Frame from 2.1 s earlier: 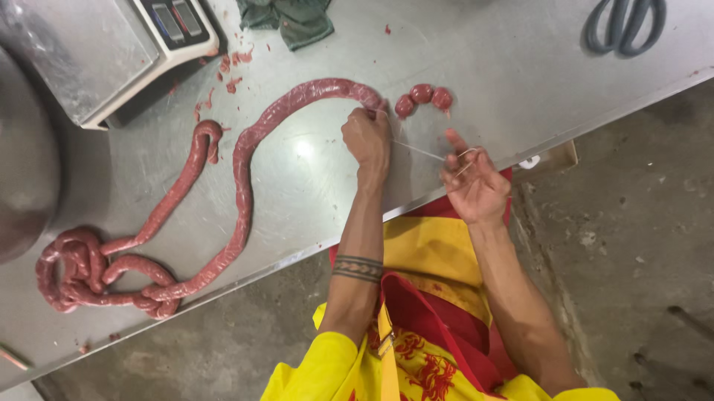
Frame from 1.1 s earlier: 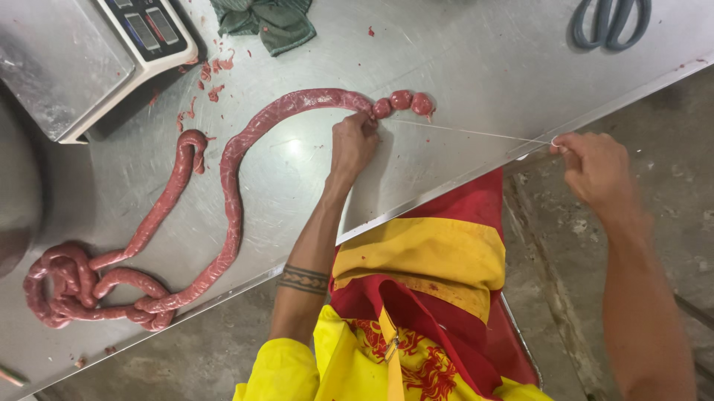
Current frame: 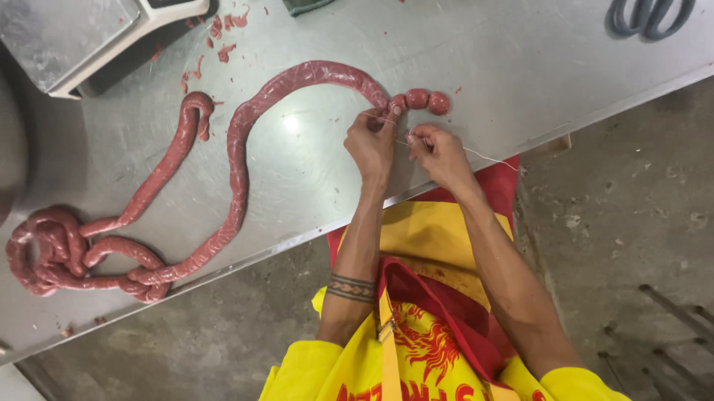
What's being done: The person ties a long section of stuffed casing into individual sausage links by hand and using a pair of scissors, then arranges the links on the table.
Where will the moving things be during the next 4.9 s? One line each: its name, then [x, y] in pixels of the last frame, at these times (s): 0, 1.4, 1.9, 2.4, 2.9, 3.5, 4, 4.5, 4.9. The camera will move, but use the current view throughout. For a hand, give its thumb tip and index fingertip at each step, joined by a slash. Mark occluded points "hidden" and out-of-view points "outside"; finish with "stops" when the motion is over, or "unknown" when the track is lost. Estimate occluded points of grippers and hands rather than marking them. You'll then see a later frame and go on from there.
long red stuffed sausage casing: [239, 189] [251, 189] [243, 204] [248, 198] [248, 196] [249, 199] [253, 199] [250, 199] [251, 205]
thin white string: [474, 154] [458, 156] [487, 184] [433, 188] [456, 169] [479, 183] [430, 220] [469, 192] [468, 195]
left hand: [395, 111]/[382, 116] [397, 141]/[385, 155] [382, 212]/[407, 206] [406, 157]/[401, 162] [384, 159]/[382, 160] [379, 217]/[396, 195] [384, 179]/[378, 181] [366, 177]/[368, 179] [380, 210]/[381, 192]
right hand: [409, 145]/[409, 141] [518, 164]/[510, 157] [406, 192]/[398, 169] [442, 201]/[443, 172] [486, 186]/[471, 179] [407, 190]/[405, 195] [461, 239]/[450, 234] [534, 205]/[519, 192] [382, 194]/[369, 178]

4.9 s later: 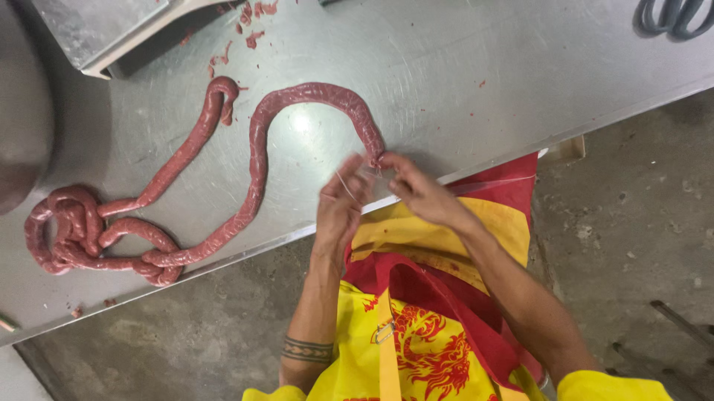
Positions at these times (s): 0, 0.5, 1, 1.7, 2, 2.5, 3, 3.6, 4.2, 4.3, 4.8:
long red stuffed sausage casing: [257, 189] [256, 189] [255, 182] [262, 195] [287, 169] [303, 239] [298, 240] [306, 235] [310, 239] [311, 237] [290, 235]
thin white string: [474, 185] [468, 194] [486, 216] [577, 85] [577, 85] [577, 85] [577, 85] [577, 85] [577, 85] [577, 85] [575, 170]
left hand: [385, 199]/[387, 180] [364, 160]/[370, 174] [337, 172]/[337, 163] [143, 225]/[133, 229] [215, 229]/[212, 239] [344, 184]/[324, 168] [340, 198]/[334, 180] [403, 109]/[375, 83] [388, 155]/[372, 135] [408, 139]/[400, 110] [468, 83]/[495, 69]
right hand: [388, 182]/[375, 165] [501, 203]/[493, 205] [526, 217]/[515, 206] [464, 121]/[468, 111] [502, 70]/[495, 50] [316, 206]/[302, 175] [446, 45]/outside [594, 67]/[613, 35] [519, 89]/[534, 77] [548, 132]/[581, 122] outside

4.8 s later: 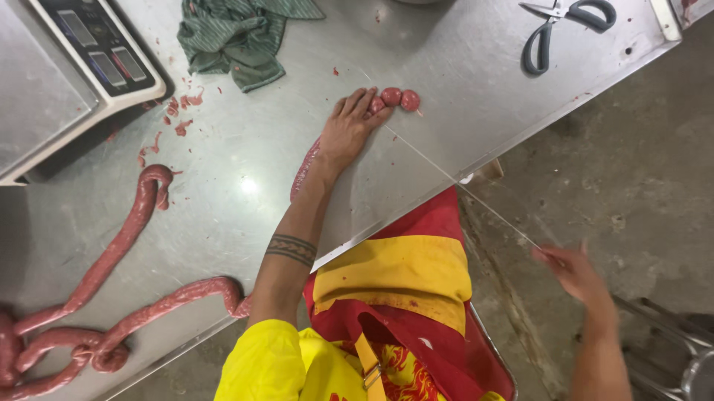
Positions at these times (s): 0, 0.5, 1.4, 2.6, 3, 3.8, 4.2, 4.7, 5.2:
long red stuffed sausage casing: [236, 301] [248, 303] [234, 283] [251, 306] [255, 304] [244, 304] [264, 306] [249, 307] [260, 307]
thin white string: [460, 185] [453, 134] hidden [464, 141] [418, 185] [486, 183] [450, 177] [473, 197] [459, 190]
left hand: [371, 125]/[390, 110] [366, 138]/[357, 93] [361, 146]/[372, 136] [343, 171]/[351, 139] [336, 155]/[316, 131] [344, 171]/[360, 154] [352, 174]/[358, 170] [344, 168]/[346, 164] [356, 177]/[358, 169]
right hand: [655, 245]/outside [488, 119]/[517, 92] [631, 260]/[650, 237] [598, 149]/[602, 128] [376, 223]/[360, 191] [641, 227]/[664, 210] [377, 202]/[364, 174] [607, 244]/[610, 235] [369, 195]/[364, 177]

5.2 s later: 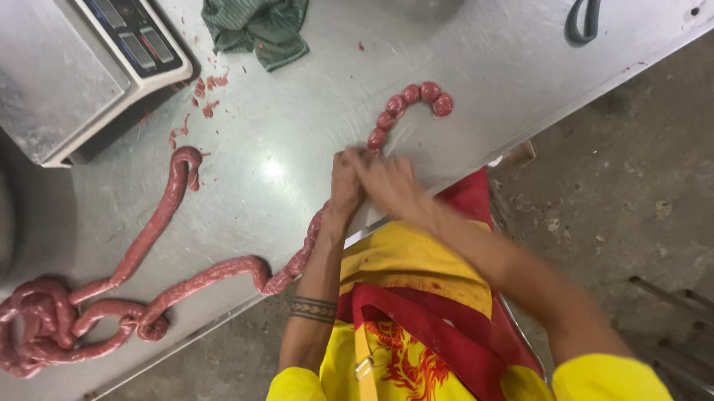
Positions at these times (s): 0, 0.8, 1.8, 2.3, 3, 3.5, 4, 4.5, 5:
long red stuffed sausage casing: [272, 286] [278, 283] [268, 286] [273, 285] [268, 282] [294, 267] [228, 231] [253, 221] [268, 230]
thin white string: [484, 181] [454, 167] [453, 216] [451, 152] [465, 217] [485, 222] [378, 179] stops
left hand: [373, 162]/[376, 154] [362, 157]/[354, 141] [366, 159]/[367, 121] [366, 151]/[351, 132] [370, 139]/[365, 127] [293, 270]/[277, 238] [171, 300]/[157, 303] [254, 235]/[238, 227] [259, 238]/[235, 233]
right hand: [386, 181]/[382, 162] [506, 109]/[529, 83] [584, 304]/[584, 292] [523, 96]/[533, 76] [588, 310]/[586, 310] [662, 211]/[659, 201] [434, 74]/[421, 53] [422, 46]/[414, 11] [236, 257]/[218, 229]

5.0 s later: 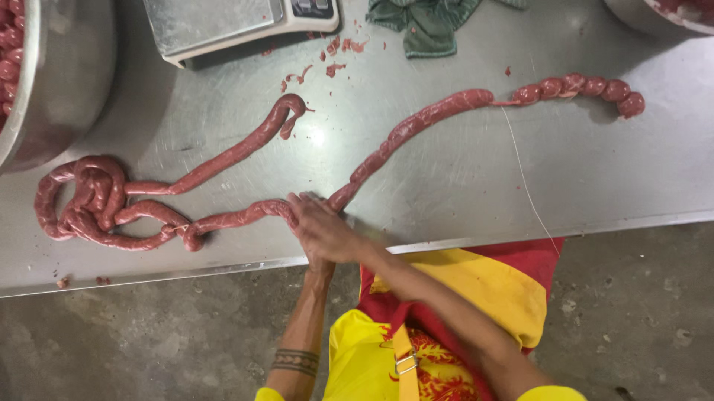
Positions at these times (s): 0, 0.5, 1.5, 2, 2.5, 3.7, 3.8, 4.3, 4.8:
long red stuffed sausage casing: [340, 198] [349, 196] [304, 221] [321, 239] [322, 225] [328, 237] [323, 226] [322, 233] [326, 228]
thin white string: [522, 173] [522, 173] [576, 243] [535, 140] [555, 243] [528, 223] [542, 258] [576, 180] [584, 231]
left hand: [327, 202]/[312, 188] [340, 215]/[339, 204] [494, 119]/[521, 109] [483, 122]/[491, 82] [479, 119]/[495, 100] [451, 120]/[451, 104] [456, 129]/[469, 111] [433, 147]/[439, 109] [432, 128]/[426, 114]
right hand: [312, 210]/[306, 178] [379, 130]/[375, 93] outside [556, 125]/[559, 120] [624, 383]/[615, 368] [566, 349]/[558, 325] outside/[614, 398] [678, 207]/[702, 199] [523, 293]/[518, 256]

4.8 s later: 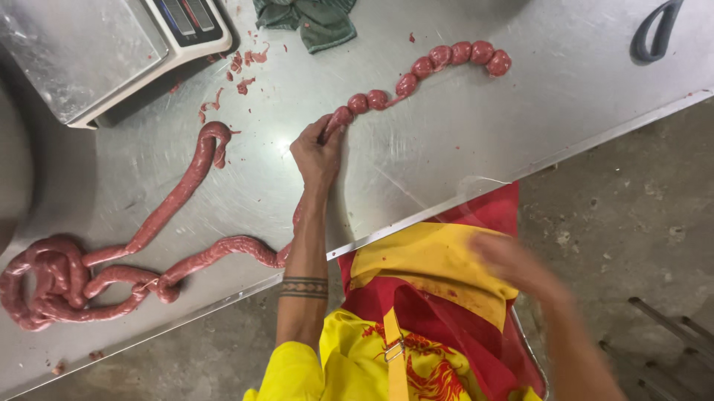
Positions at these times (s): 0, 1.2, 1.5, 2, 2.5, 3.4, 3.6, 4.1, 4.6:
long red stuffed sausage casing: [272, 258] [285, 262] [286, 240] [260, 255] [284, 252] [264, 256] [280, 249] [270, 246] [275, 251]
thin white string: [469, 200] [486, 203] [486, 203] [486, 203] [457, 214] [499, 132] [495, 161] [487, 211] [510, 119]
left hand: [341, 127]/[331, 115] [344, 167]/[326, 146] [342, 128]/[322, 106] [302, 228]/[292, 213] [361, 155]/[373, 132] [352, 135]/[350, 91] [353, 123]/[329, 84] [346, 126]/[348, 105] [337, 153]/[315, 115]
right hand: [485, 255]/[469, 221] [471, 82]/[500, 40] [501, 54]/[523, 29] [308, 229]/[289, 204] [528, 255]/[538, 250] [618, 104]/[630, 92] [408, 88]/[403, 84] [637, 313]/[624, 308] [610, 108]/[638, 79]

